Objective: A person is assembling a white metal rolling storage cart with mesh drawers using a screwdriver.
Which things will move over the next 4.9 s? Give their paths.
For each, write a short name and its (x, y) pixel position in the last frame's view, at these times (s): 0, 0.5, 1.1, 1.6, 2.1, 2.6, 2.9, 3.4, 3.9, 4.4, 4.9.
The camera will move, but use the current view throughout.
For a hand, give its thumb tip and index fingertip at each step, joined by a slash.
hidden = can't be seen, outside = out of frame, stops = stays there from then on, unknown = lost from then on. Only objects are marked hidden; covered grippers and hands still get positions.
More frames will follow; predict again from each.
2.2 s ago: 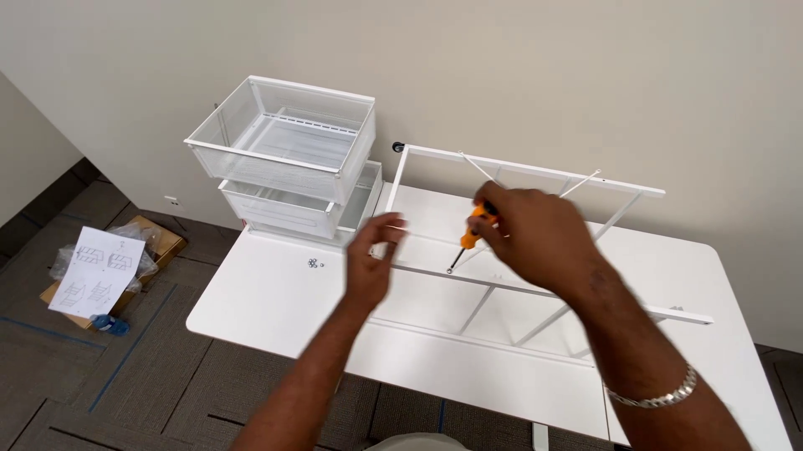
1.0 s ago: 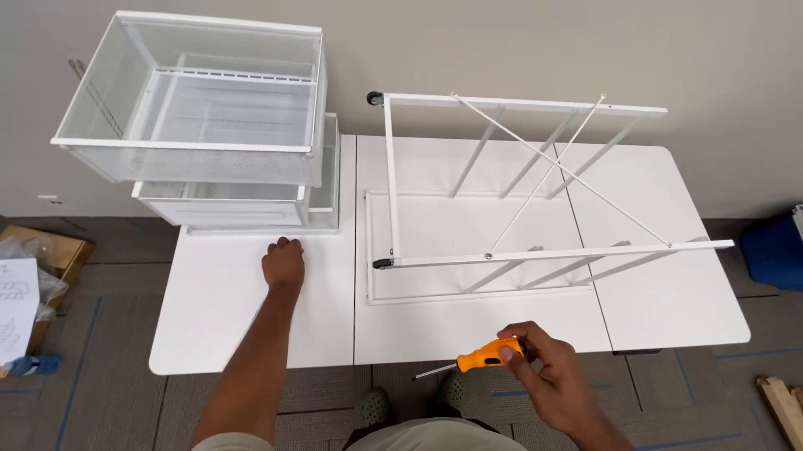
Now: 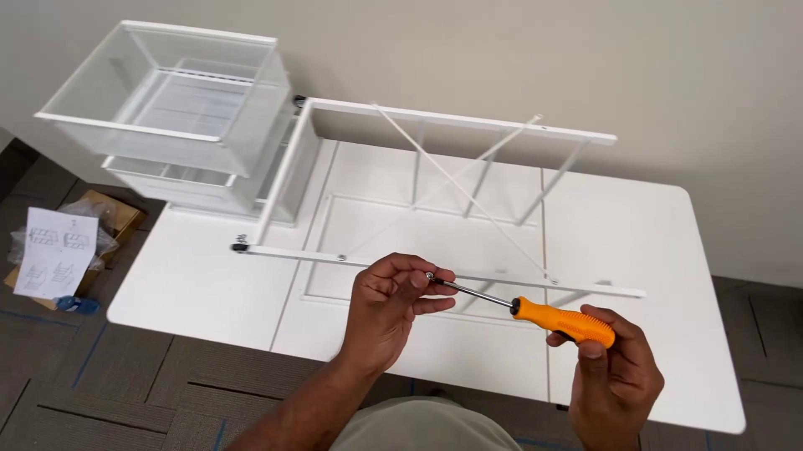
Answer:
orange-handled screwdriver: (529, 311) (650, 298) (610, 250) (598, 248) (597, 251) (586, 249) (587, 249) (591, 248) (587, 244) (591, 238) (597, 234)
small silver screw: (429, 276) (531, 274) (543, 266) (540, 265) (537, 268) (537, 265) (551, 273) stops
left hand: (425, 275)/(433, 274) (540, 284)/(539, 273) (556, 275)/(556, 274) (549, 271)/(552, 274) (546, 274)/(547, 276) (542, 272)/(545, 274) (572, 261)/(574, 252) (579, 265)/(584, 243) (595, 260)/(599, 219) (591, 244)/(591, 213) (574, 229)/(579, 206)
right hand: (592, 343)/(589, 313) (730, 317)/(720, 293) (621, 233)/(625, 222) (610, 229)/(609, 211) (606, 232)/(606, 216) (573, 226)/(611, 223) (576, 212)/(614, 219) (596, 227)/(623, 228) (592, 217)/(617, 218) (600, 224)/(613, 208) (612, 233)/(601, 202)

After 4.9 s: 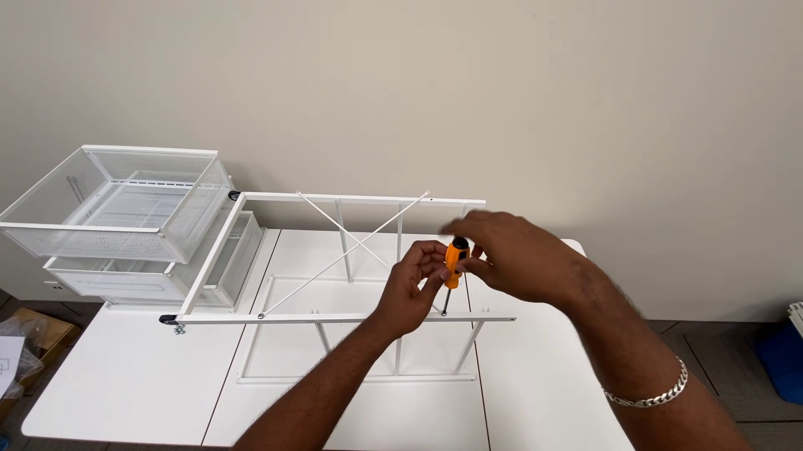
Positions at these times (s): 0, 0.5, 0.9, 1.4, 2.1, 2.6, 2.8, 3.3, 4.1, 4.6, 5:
orange-handled screwdriver: (453, 268) (454, 272) (457, 279) (453, 276) (452, 270) (451, 279) (451, 280) (568, 202) (486, 215) (543, 257) (502, 330)
white metal cart frame: (349, 278) (349, 278) (349, 278) (349, 278) (349, 278) (349, 278) (349, 278) (349, 278) (370, 290) (390, 293) (366, 290)
small silver screw: (443, 313) (444, 313) (443, 314) (444, 311) (442, 312) (442, 312) (441, 312) (213, 319) stops
left hand: (449, 270)/(449, 252) (457, 280)/(465, 253) (455, 279)/(463, 259) (463, 286)/(457, 243) (459, 283)/(441, 248) (452, 284)/(448, 257) (450, 286)/(447, 253) (335, 358)/(333, 356) (291, 314)/(277, 318) (287, 244)/(275, 252) (292, 220)/(289, 222)
right hand: (460, 265)/(453, 245) (456, 268)/(463, 262) (458, 263)/(463, 260) (451, 261)/(468, 256) (461, 264)/(468, 256) (456, 264)/(471, 257) (453, 265)/(470, 258) (612, 147)/(591, 152) (486, 223)/(474, 207) (537, 269)/(535, 253) (485, 340)/(497, 343)

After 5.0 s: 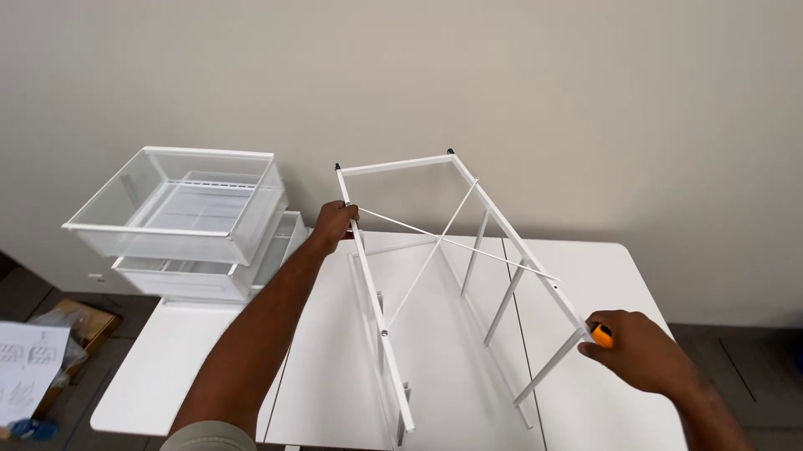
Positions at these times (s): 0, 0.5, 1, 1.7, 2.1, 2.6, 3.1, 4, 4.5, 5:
orange-handled screwdriver: (602, 336) (550, 378) (558, 383) (500, 222) (516, 240) (601, 327) (572, 365) (561, 414) (421, 431) (348, 433)
white metal cart frame: (445, 288) (419, 285) (424, 284) (419, 291) (424, 293) (458, 272) (450, 260) (455, 276) stops
left hand: (356, 214)/(353, 215) (356, 207)/(354, 208) (356, 210)/(357, 209) (349, 390)/(338, 372) (311, 354)/(304, 349) (321, 210)/(326, 210) (359, 182)/(363, 182) (306, 330)/(308, 321) (248, 380)/(248, 375) (251, 332)/(253, 326)
right hand: (582, 346)/(595, 349) (529, 384)/(547, 388) (520, 388)/(537, 396) (475, 188)/(471, 201) (497, 203)/(493, 210) (585, 272)/(586, 283) (575, 309)/(574, 318) (567, 390)/(555, 375) (432, 408)/(436, 412) (358, 436)/(352, 431)

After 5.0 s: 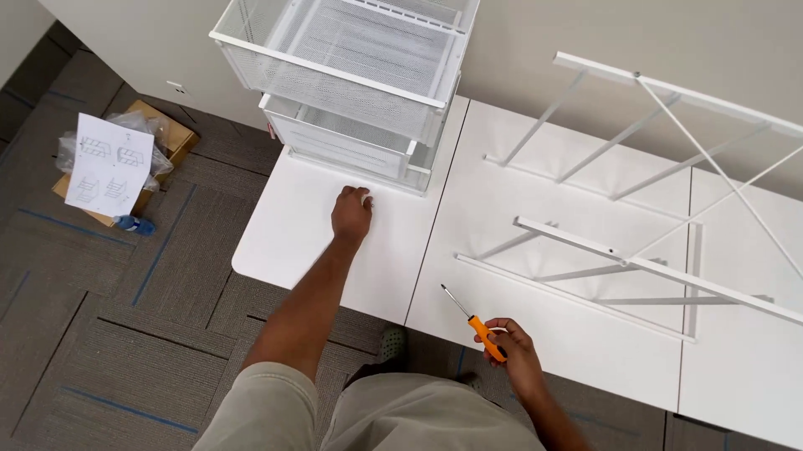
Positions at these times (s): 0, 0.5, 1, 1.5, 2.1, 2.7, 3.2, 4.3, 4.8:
orange-handled screwdriver: (481, 330) (463, 313) (467, 272) (547, 316) (720, 402) outside outside outside outside
small silver screw: hidden hidden (423, 222) (488, 250) (660, 321) outside outside (785, 299) (792, 301)
left hand: (366, 199)/(366, 192) (367, 193)/(369, 193) (408, 211)/(408, 214) (484, 241)/(482, 248) (659, 313)/(652, 317) outside outside (790, 301)/(792, 301) outside
right hand: (492, 336)/(484, 328) (469, 321)/(468, 315) (477, 284)/(471, 271) (555, 340)/(552, 313) (727, 426)/(719, 397) outside outside outside outside

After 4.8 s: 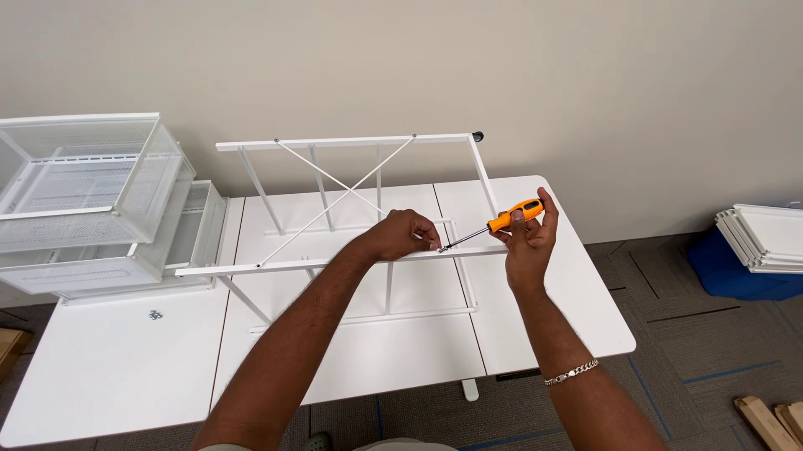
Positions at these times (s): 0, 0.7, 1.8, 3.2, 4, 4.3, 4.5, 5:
orange-handled screwdriver: (499, 223) (478, 216) (442, 202) (446, 210) (436, 217) (437, 208) (445, 210) (447, 216)
left hand: (437, 248)/(439, 250) (436, 251)/(438, 250) (444, 234)/(438, 224) (449, 222)/(443, 201) (454, 229)/(441, 186) (445, 217)/(450, 199) (452, 218)/(438, 187) (458, 225)/(443, 191)
right hand: (520, 214)/(543, 191) (487, 211)/(502, 176) (423, 206)/(448, 194) (453, 198)/(444, 181) (432, 192)/(455, 188) (448, 198)/(436, 183) (439, 192)/(465, 189) (441, 193)/(461, 189)

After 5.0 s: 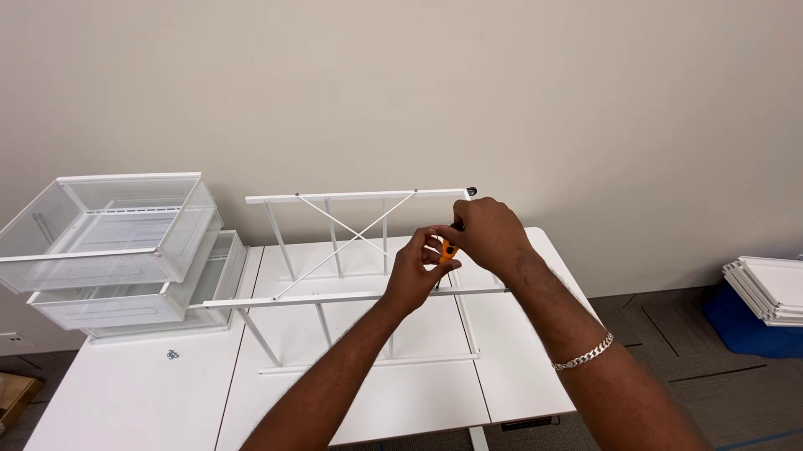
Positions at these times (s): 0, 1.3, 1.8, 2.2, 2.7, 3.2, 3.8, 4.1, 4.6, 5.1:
orange-handled screwdriver: (447, 254) (445, 249) (443, 256) (459, 244) (260, 422) (236, 422) (240, 408) (242, 410) (239, 382) (228, 378)
left hand: (457, 264)/(444, 234) (441, 257)/(441, 221) (449, 263)/(439, 224) (404, 302)/(389, 261) (172, 392)/(178, 408) (184, 372)/(190, 368) (189, 368)/(196, 363) (186, 366)/(189, 364) (191, 364)/(193, 366) (193, 364)/(195, 367)
right hand: (440, 234)/(458, 231) (446, 237)/(450, 227) (428, 231)/(456, 230) (447, 228)/(470, 228) (277, 401)/(284, 407) (250, 418)/(251, 420) (255, 406)/(255, 409) (256, 406)/(256, 411) (251, 385)/(258, 382) (237, 390)/(244, 376)

